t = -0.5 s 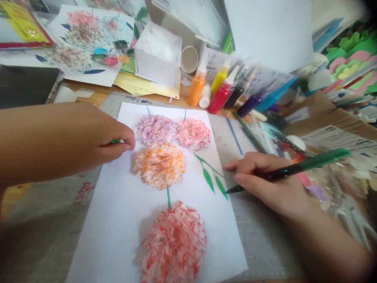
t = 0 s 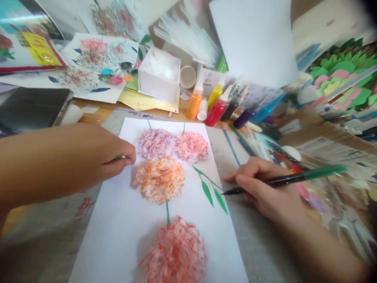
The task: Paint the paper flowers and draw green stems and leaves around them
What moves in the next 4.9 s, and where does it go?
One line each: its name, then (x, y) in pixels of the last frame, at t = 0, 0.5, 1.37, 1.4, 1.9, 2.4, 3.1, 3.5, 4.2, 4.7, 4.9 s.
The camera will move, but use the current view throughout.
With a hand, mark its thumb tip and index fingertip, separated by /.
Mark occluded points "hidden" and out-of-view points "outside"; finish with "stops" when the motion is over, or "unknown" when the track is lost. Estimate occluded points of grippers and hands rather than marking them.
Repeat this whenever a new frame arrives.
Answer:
green and black brush marker: (284, 180) (283, 165) (250, 173) (250, 174) (248, 178) (251, 174) (254, 185) (250, 176) (251, 173) (252, 179) (250, 173)
right hand: (235, 174)/(249, 188) (231, 156)/(244, 162) (207, 164)/(216, 175) (207, 165)/(216, 176) (207, 173)/(218, 187) (208, 165)/(217, 174) (209, 183)/(224, 199) (207, 170)/(216, 182) (208, 166)/(217, 178) (208, 172)/(219, 186) (208, 165)/(216, 175)

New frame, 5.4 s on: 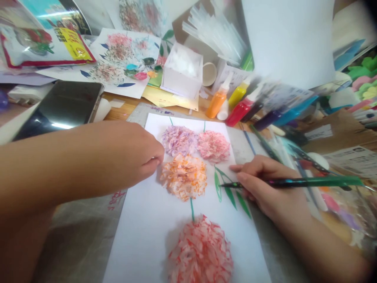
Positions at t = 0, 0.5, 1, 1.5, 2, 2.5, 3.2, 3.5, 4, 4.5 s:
right hand: (233, 171)/(245, 186) (234, 174)/(246, 189) (234, 177)/(248, 193) (233, 178)/(249, 195) (235, 183)/(252, 200) (235, 178)/(250, 195) (233, 170)/(244, 182) (233, 170)/(244, 183) (234, 171)/(245, 185) (235, 182)/(252, 199)

